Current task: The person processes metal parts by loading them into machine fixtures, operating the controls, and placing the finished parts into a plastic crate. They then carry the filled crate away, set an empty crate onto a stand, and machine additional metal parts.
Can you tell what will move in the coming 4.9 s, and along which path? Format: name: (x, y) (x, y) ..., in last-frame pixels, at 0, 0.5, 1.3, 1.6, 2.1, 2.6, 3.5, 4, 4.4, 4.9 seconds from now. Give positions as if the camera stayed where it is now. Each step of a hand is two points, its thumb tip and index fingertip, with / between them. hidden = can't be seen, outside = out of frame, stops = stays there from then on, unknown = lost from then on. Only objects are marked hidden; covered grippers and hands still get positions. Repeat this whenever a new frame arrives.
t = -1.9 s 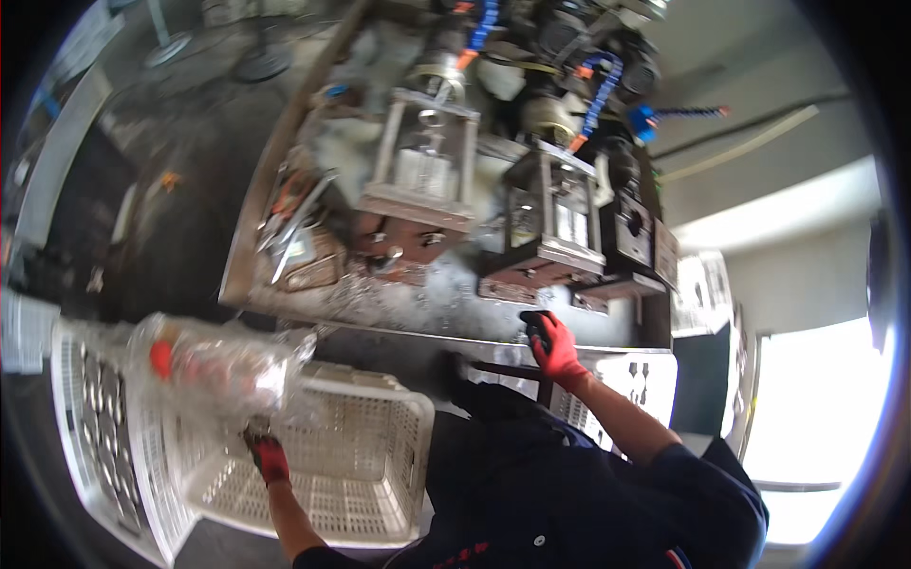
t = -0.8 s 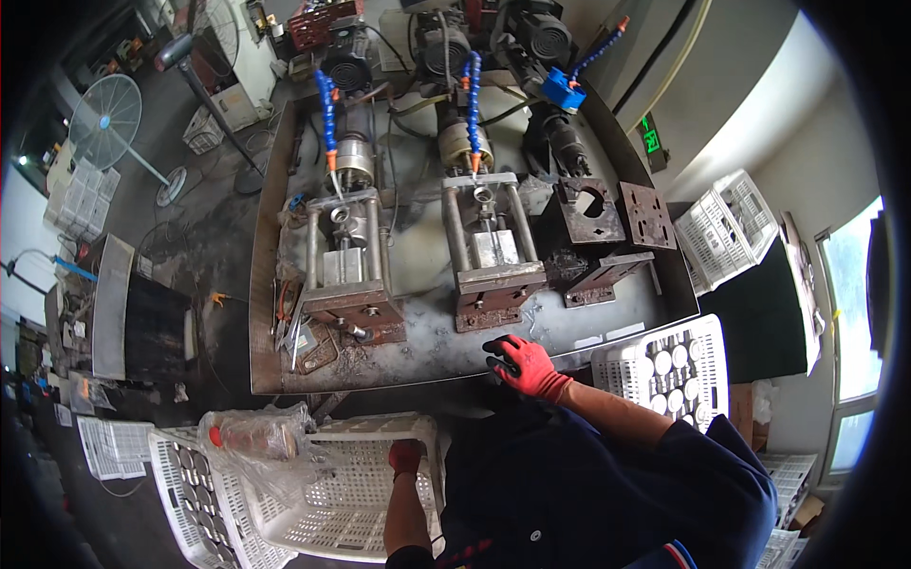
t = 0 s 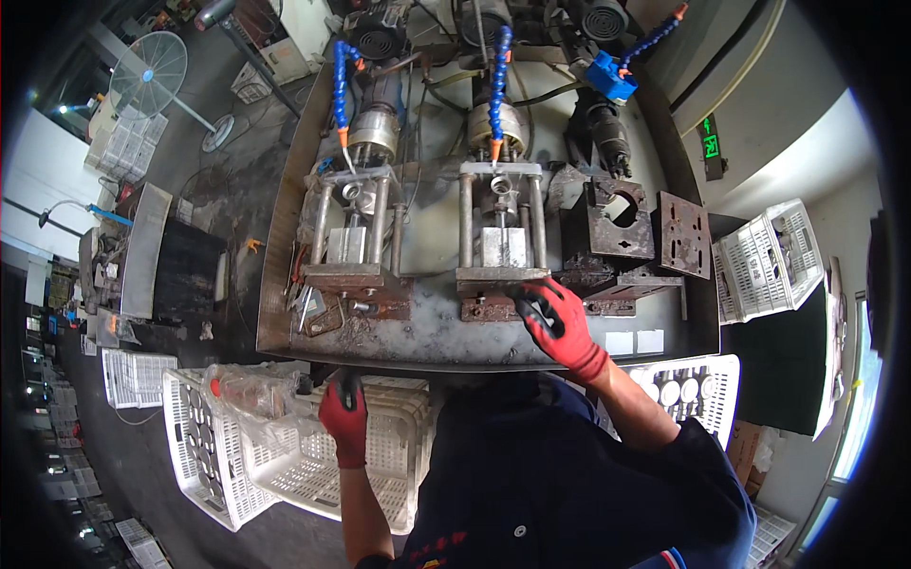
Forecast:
steel valve body: (501, 195) (501, 195) (498, 192) (499, 197) (501, 197) (504, 201) (508, 185) (635, 226) (637, 218) (618, 221)
small metal hammer: hidden hidden hidden (373, 297) (480, 204) (440, 218) (341, 309) hidden hidden hidden
left hand: (358, 385)/(344, 374) (363, 316)/(340, 303) (363, 316)/(348, 311) (347, 320)/(343, 312) (472, 221)/(460, 193) (437, 247)/(421, 222) (373, 310)/(354, 302) (332, 398)/(318, 385) (398, 439)/(396, 438) (419, 412)/(419, 405)
right hand: (527, 319)/(523, 288) (502, 247)/(513, 211) (488, 202)/(493, 196) (493, 205)/(499, 198) (495, 204)/(496, 196) (497, 208)/(502, 200) (540, 182)/(540, 161) (683, 246)/(674, 250) (640, 230)/(646, 196) (626, 236)/(642, 196)

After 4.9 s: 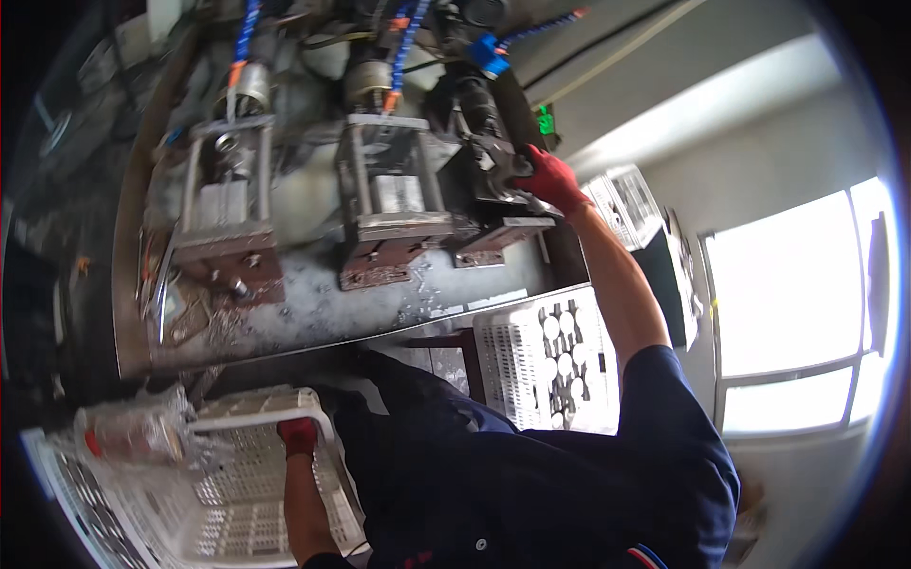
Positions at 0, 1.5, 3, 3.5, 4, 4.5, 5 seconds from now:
steel valve body: (501, 171) (561, 389) hidden hidden hidden hidden hidden
steel valve body: hidden (278, 417) (362, 158) (355, 160) (380, 152) (400, 143) (405, 134)
left hand: (306, 409)/(303, 402) (270, 440)/(264, 423) (375, 157)/(360, 142) (367, 164)/(356, 147) (372, 149)/(362, 132) (209, 354)/(169, 335) (161, 488)/(141, 479)
right hand: (510, 183)/(522, 149) (558, 389)/(580, 376) (497, 275)/(503, 255) (520, 246)/(526, 214) (386, 158)/(386, 139) (405, 150)/(396, 126) (426, 135)/(415, 110)

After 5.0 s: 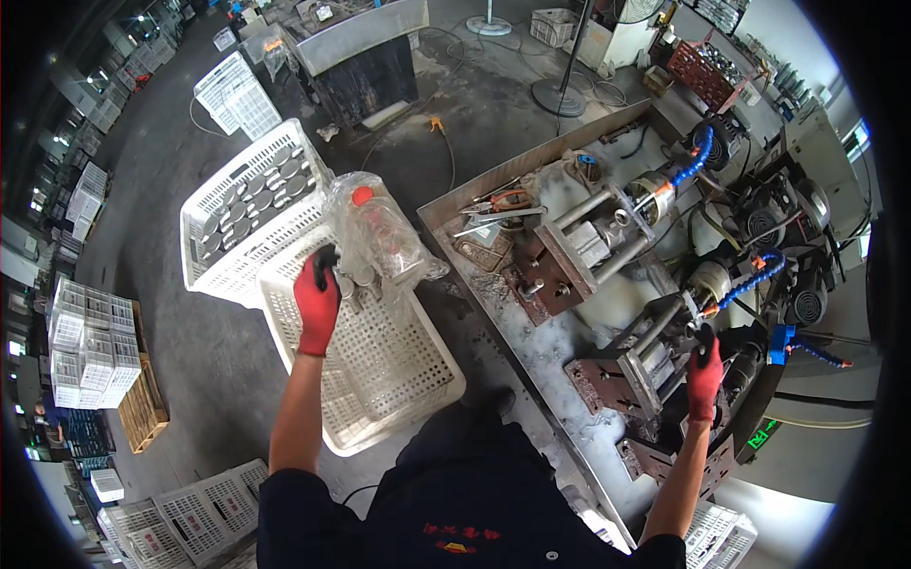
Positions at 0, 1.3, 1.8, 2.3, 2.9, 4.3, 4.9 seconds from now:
steel valve body: (615, 228) (609, 229) (668, 264) (709, 431) stops
steel valve body: hidden (373, 368) (384, 352) (492, 270) (572, 202) (569, 211) (584, 217)
left hand: (328, 268)/(329, 248) (380, 363)/(375, 358) (382, 356)/(382, 348) (469, 283)/(481, 257) (584, 199)/(588, 181) (591, 225)/(594, 207) (594, 223)/(597, 207)
right hand: (696, 350)/(708, 328) (598, 228)/(608, 232) (698, 295)/(697, 302) (711, 464)/(701, 460) (617, 478)/(631, 468) (622, 475)/(635, 462) (613, 266)/(624, 247)

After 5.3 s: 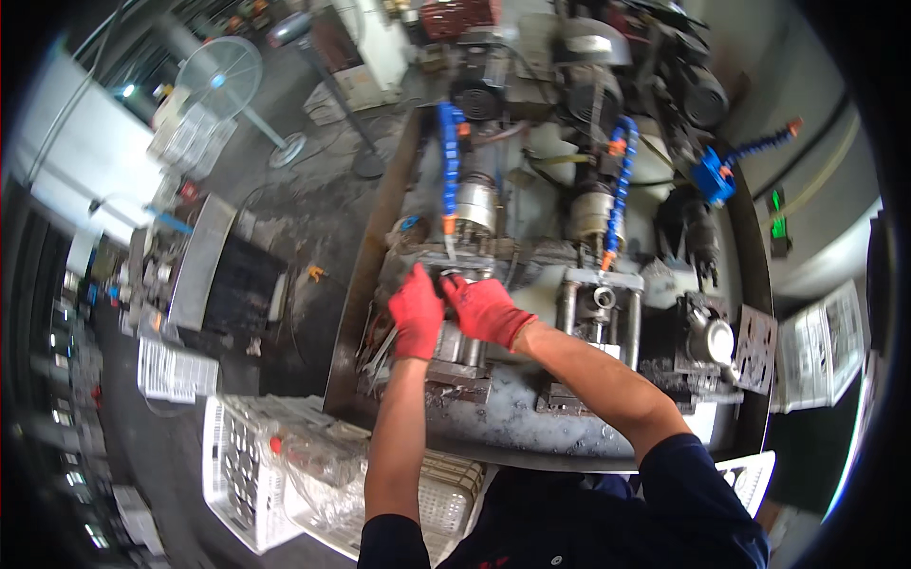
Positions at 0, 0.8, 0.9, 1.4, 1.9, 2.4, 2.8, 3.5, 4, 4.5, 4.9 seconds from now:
steel valve body: (710, 341) (710, 341) (710, 341) (714, 344) (733, 359) outside (651, 560) hidden hidden hidden hidden
steel valve body: (450, 286) (488, 264) (485, 275) (461, 274) stops
left hand: (441, 286)/(422, 270) (296, 461)/(278, 437) (307, 459)/(291, 436) (524, 438)/(526, 418) (511, 425)/(514, 405) (489, 408)/(490, 390) (486, 400)/(485, 382) (512, 517)/(509, 503) (397, 470)/(396, 464) (398, 455)/(400, 443) (428, 476)/(425, 470)
right hand: (458, 310)/(449, 282) (474, 284)/(464, 255) (481, 294)/(473, 262) (707, 357)/(732, 321) (730, 376)/(753, 352) outside (636, 565)/(660, 558) (664, 514)/(673, 502) (574, 461)/(575, 440) (565, 460)/(572, 442) (560, 461)/(569, 443)

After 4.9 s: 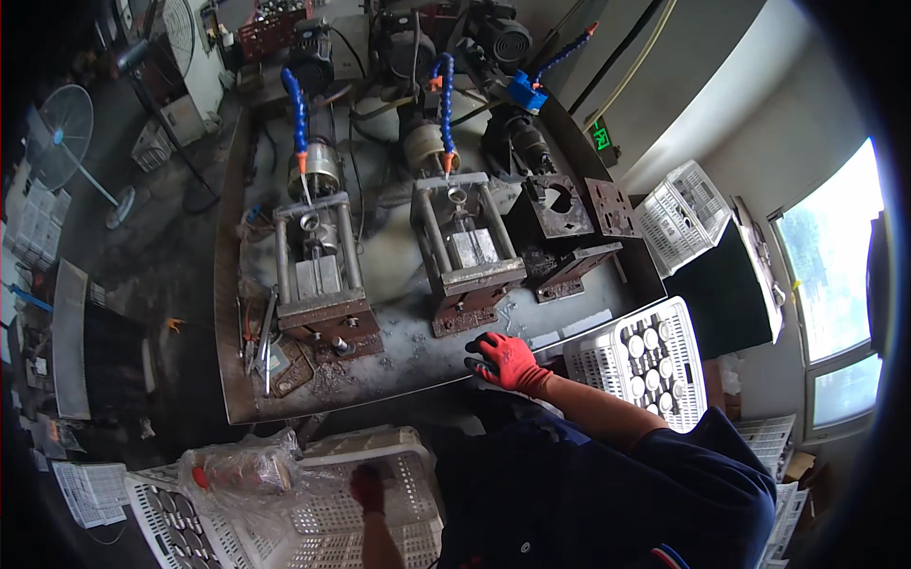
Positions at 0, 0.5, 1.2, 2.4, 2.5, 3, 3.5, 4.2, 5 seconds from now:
steel valve body: (458, 206) (458, 206) (458, 206) (454, 207) (455, 208) (490, 190) (588, 203) stops
steel valve body: (376, 472) (378, 477) (382, 486) (469, 346) (469, 343) (469, 341) (470, 281) (432, 224) (433, 222)
left hand: (369, 473)/(363, 469) (398, 465)/(389, 469) (379, 502)/(365, 495) (468, 327)/(452, 317) (470, 327)/(453, 315) (476, 339)/(457, 329) (444, 292)/(437, 271) (445, 229)/(426, 212) (443, 224)/(430, 211)
right hand: (477, 367)/(475, 347) (478, 310)/(479, 277) (483, 216)/(482, 191) (445, 209)/(451, 203) (446, 212)/(452, 208) (517, 186)/(517, 179) (612, 213)/(608, 226) (590, 311)/(593, 299) (594, 300)/(592, 278)

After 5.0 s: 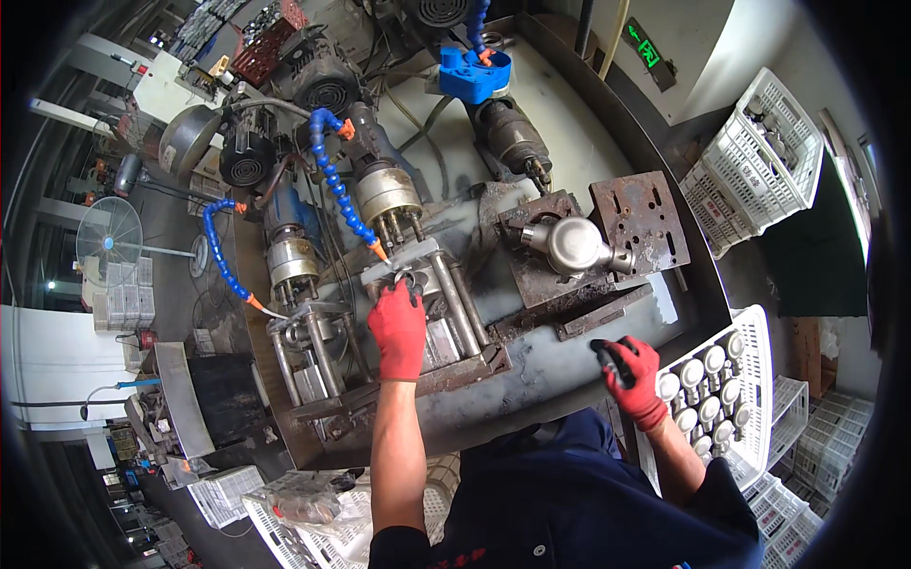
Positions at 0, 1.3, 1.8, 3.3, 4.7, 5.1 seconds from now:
steel valve body: (574, 245) (574, 245) (531, 243) (767, 436) hidden hidden
steel valve body: (410, 289) (442, 251) (414, 292) stops
left hand: (415, 295)/(400, 281) (319, 516)/(291, 512) (400, 457)/(383, 443) (417, 406)/(413, 391) (423, 420)/(415, 405) (364, 402)/(338, 391)
right hand: (603, 372)/(602, 344) (439, 260)/(428, 234) (525, 273)/(517, 229) (767, 454)/(794, 436) (752, 438)/(747, 437) (594, 400)/(592, 369)

